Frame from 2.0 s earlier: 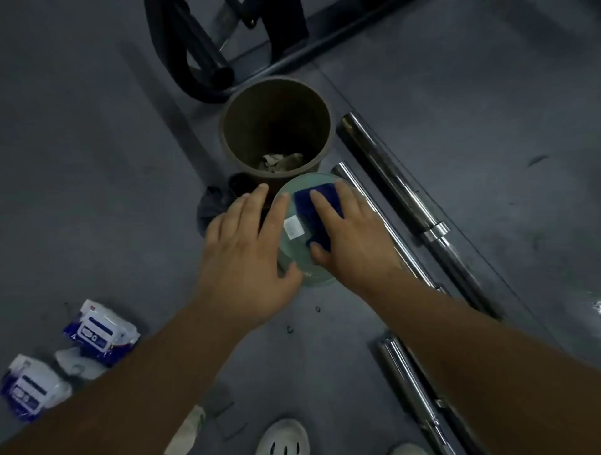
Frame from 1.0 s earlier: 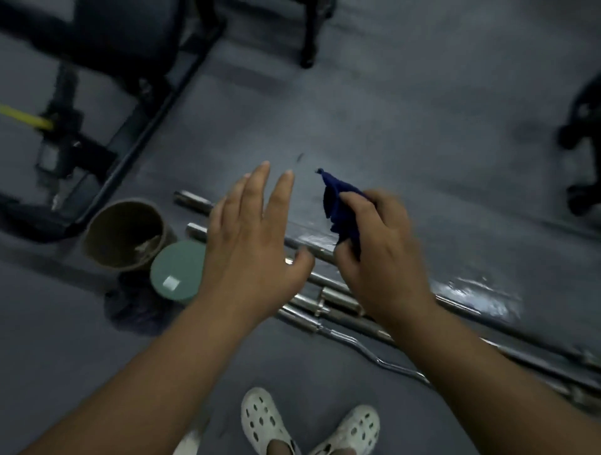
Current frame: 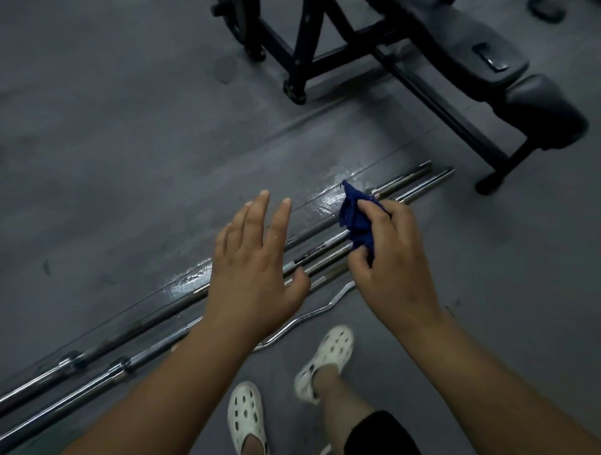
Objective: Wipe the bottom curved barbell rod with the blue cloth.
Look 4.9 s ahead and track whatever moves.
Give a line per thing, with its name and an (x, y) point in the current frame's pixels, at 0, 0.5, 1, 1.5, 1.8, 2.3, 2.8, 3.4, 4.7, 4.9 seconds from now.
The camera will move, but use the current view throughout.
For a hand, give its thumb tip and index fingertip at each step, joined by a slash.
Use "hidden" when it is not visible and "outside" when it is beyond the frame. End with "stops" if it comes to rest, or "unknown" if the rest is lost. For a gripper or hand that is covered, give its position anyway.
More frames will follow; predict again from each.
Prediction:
blue cloth: (359, 217) (398, 214) (356, 264) (347, 274) (351, 278) (365, 266) (383, 272) (364, 244) (382, 248) (390, 252)
left hand: (302, 269)/(282, 200) (372, 259)/(349, 220) (341, 295)/(328, 270) (338, 299)/(330, 276) (342, 297)/(334, 275) (356, 282)/(349, 258) (368, 287)/(362, 263) (354, 264)/(346, 240) (366, 268)/(356, 246) (375, 272)/(366, 250)
right hand: (363, 244)/(365, 200) (405, 232)/(402, 203) (360, 273)/(357, 256) (349, 279)/(347, 270) (352, 285)/(352, 275) (369, 276)/(368, 264) (387, 280)/(388, 266) (367, 252)/(366, 239) (385, 255)/(384, 243) (393, 258)/(392, 246)

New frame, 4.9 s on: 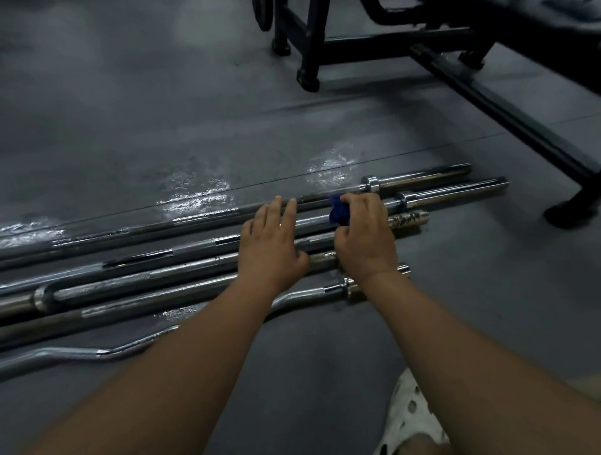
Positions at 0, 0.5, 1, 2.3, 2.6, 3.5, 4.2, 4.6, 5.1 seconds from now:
blue cloth: (339, 211) (341, 261) (327, 281) (315, 286) (310, 286) (298, 290) (315, 295) (297, 290) (317, 301)
left hand: (303, 247)/(290, 195) (312, 302)/(308, 259) (310, 326)/(302, 293) (293, 339)/(288, 299) (296, 335)/(288, 298) (292, 340)/(285, 303) (285, 350)/(278, 308) (285, 334)/(281, 293) (277, 348)/(269, 306)
right hand: (344, 226)/(344, 199) (346, 276)/(348, 249) (320, 309)/(324, 282) (320, 304)/(315, 289) (313, 308)/(306, 290) (304, 314)/(297, 293) (322, 314)/(318, 285) (300, 324)/(288, 290) (305, 319)/(318, 299)

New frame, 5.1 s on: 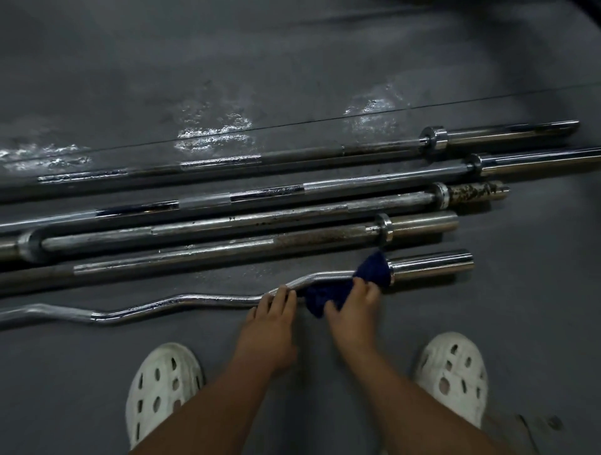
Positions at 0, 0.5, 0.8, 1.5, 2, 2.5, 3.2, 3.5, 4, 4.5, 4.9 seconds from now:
blue cloth: (349, 285) (326, 283) (324, 279) (291, 279) (346, 281) (310, 285) (339, 271) (317, 275) (310, 285) (323, 316) (309, 304)
left hand: (296, 337)/(291, 285) (297, 329)/(291, 280) (292, 322)/(293, 284) (289, 344)/(283, 303) (289, 334)/(282, 295) (285, 332)/(284, 292) (281, 343)/(281, 297) (279, 342)/(282, 296) (271, 346)/(274, 299) (263, 342)/(256, 272) (221, 364)/(223, 301)
right hand: (332, 306)/(351, 283) (340, 283)/(343, 271) (337, 283)/(344, 273) (302, 298)/(299, 280) (362, 282)/(360, 271) (325, 288)/(322, 265) (315, 295)/(314, 274) (311, 288)/(302, 268) (325, 289)/(314, 274) (342, 321)/(328, 300) (324, 302)/(309, 292)

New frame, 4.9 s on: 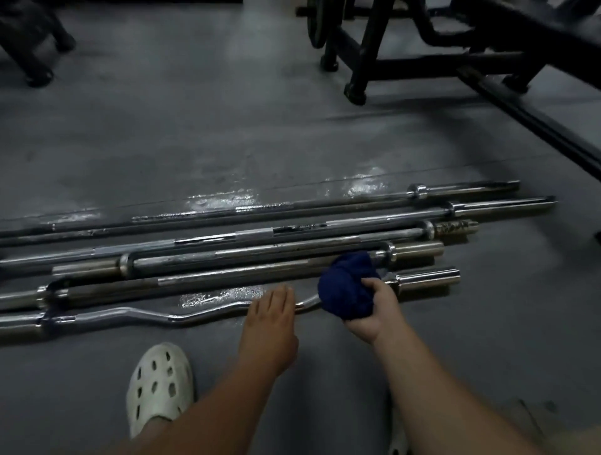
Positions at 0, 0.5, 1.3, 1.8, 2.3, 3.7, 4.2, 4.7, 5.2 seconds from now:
blue cloth: (347, 285) (339, 279) (338, 289) (336, 293) (324, 291) (334, 299) (356, 274) (346, 280) (327, 291)
left hand: (289, 327)/(290, 282) (302, 344)/(298, 312) (285, 344)/(287, 309) (292, 333)/(294, 302) (300, 325)/(303, 300) (307, 334)/(309, 305) (307, 326)/(308, 302) (292, 332)/(293, 306) (275, 336)/(277, 308)
right hand: (358, 281)/(346, 278) (332, 292)/(337, 293) (348, 297)/(344, 280) (342, 293)/(341, 284) (326, 301)/(324, 290) (345, 300)/(340, 293) (354, 283)/(353, 278) (335, 291)/(331, 287) (337, 286)/(337, 286)

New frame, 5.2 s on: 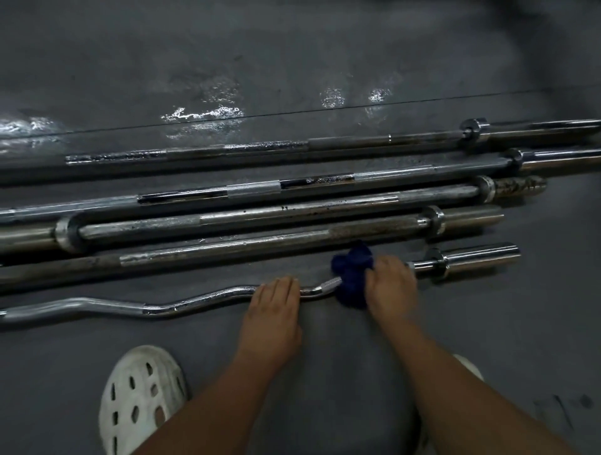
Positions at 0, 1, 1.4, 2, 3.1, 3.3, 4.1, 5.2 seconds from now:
blue cloth: (353, 274) (392, 273) (384, 264) (335, 267) (313, 284) (302, 280) (270, 286) (291, 283)
left hand: (289, 339)/(288, 296) (326, 317)/(324, 284) (314, 323)/(317, 287) (277, 355)/(276, 306) (202, 354)/(237, 299) (222, 327)/(240, 281) (210, 342)/(226, 296) (197, 336)/(209, 289)
right hand: (370, 271)/(366, 266) (389, 281)/(391, 273) (392, 270)/(394, 260) (345, 286)/(337, 268) (317, 304)/(317, 280) (284, 309)/(290, 283) (267, 309)/(266, 278) (302, 301)/(302, 284)

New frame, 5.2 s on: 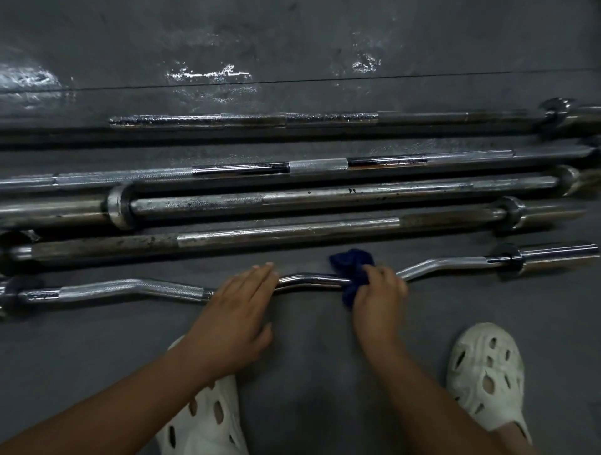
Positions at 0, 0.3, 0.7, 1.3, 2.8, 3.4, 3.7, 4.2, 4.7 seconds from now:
blue cloth: (353, 273) (360, 278) (336, 267) (339, 291) (300, 272) (344, 276) (360, 278) (360, 288) (363, 278)
left hand: (265, 328)/(272, 277) (263, 329)/(268, 278) (252, 333)/(260, 277) (183, 340)/(208, 276) (199, 338)/(209, 284) (204, 341)/(221, 287) (219, 346)/(236, 288) (212, 338)/(239, 282) (231, 339)/(244, 284)
right hand: (366, 293)/(364, 274) (367, 308)/(375, 275) (325, 311)/(324, 281) (348, 292)/(345, 273) (290, 301)/(297, 277) (345, 298)/(342, 273) (370, 296)/(368, 286) (386, 289)/(398, 267) (368, 299)/(371, 276)

